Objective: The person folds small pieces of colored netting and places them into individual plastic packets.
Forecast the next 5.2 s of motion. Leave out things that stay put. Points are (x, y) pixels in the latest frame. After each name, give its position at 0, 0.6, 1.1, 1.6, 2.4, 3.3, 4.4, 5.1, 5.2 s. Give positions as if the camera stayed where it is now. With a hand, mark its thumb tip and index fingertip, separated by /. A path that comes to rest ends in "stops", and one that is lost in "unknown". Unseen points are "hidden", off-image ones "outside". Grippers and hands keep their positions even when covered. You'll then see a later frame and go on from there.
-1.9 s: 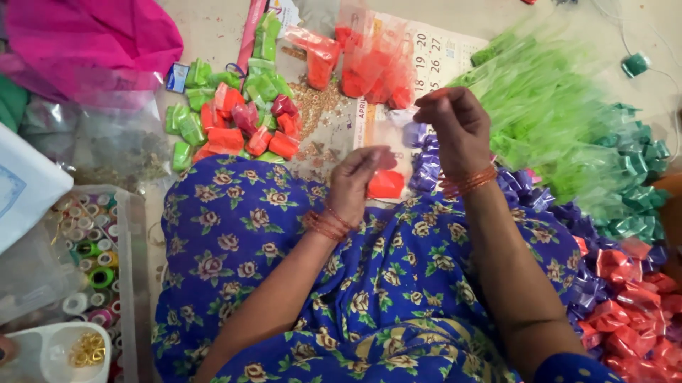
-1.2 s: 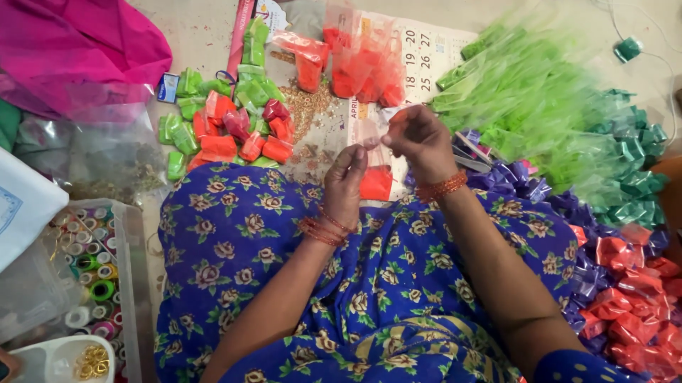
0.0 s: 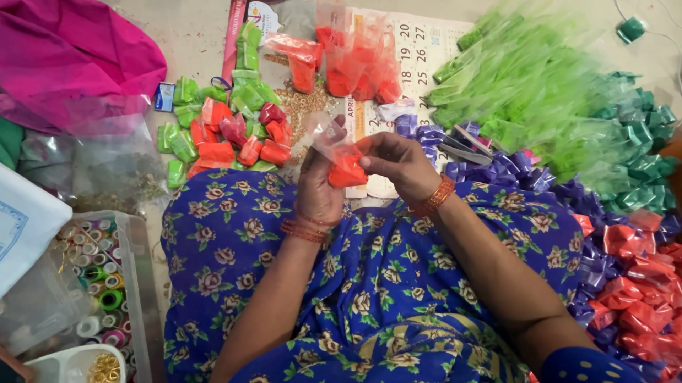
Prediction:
small clear packet with orange filling: (345, 166) (348, 164) (358, 170) (357, 179) (357, 181) (356, 161) (357, 149) stops
left hand: (323, 146)/(332, 124) (325, 143)/(340, 134) (350, 149)/(361, 137) (344, 152)/(362, 145) (346, 149)/(365, 146) (356, 156)/(355, 150) (357, 157)/(341, 147) (354, 153)/(349, 152) (351, 144)/(350, 142)
right hand: (365, 161)/(361, 150) (368, 154)/(369, 147) (367, 148)/(375, 140) (388, 141)/(387, 128) (392, 136)/(400, 136) (367, 151)/(370, 144) stops

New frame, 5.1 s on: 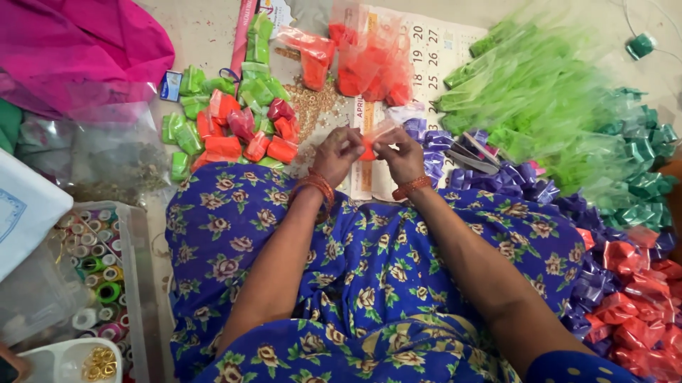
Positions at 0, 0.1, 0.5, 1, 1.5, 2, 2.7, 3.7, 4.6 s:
small clear packet with orange filling: (369, 147) (366, 148) (365, 151) (366, 152) (366, 149) (363, 156) (360, 164) (367, 166) (363, 160)
left hand: (361, 148)/(357, 147) (359, 139)/(358, 137) (359, 144)/(359, 137) (353, 139)/(353, 132) (358, 143)/(357, 137) (355, 151)/(358, 147) (354, 159)/(352, 155) (346, 134)/(357, 137) (352, 143)/(353, 137)
right hand: (375, 145)/(377, 142) (375, 144)/(378, 142) (375, 143)/(378, 140) (373, 144)/(378, 140) (376, 143)/(380, 139) (372, 155)/(377, 150) (368, 161)/(372, 157) (376, 141)/(367, 135) (377, 140)/(375, 138)

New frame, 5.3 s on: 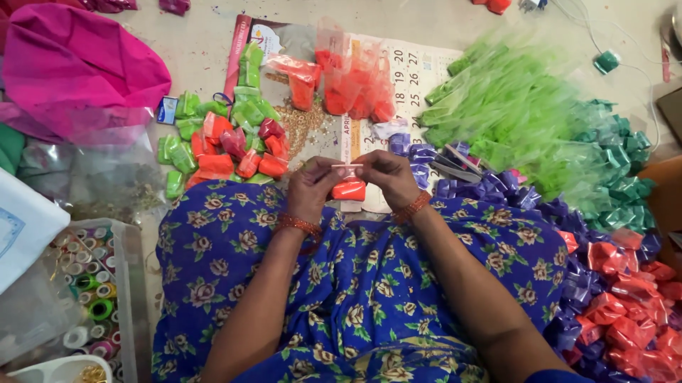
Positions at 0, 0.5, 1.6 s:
right hand: (360, 172)/(357, 163) (364, 176)/(357, 173) (457, 164)/(458, 155)

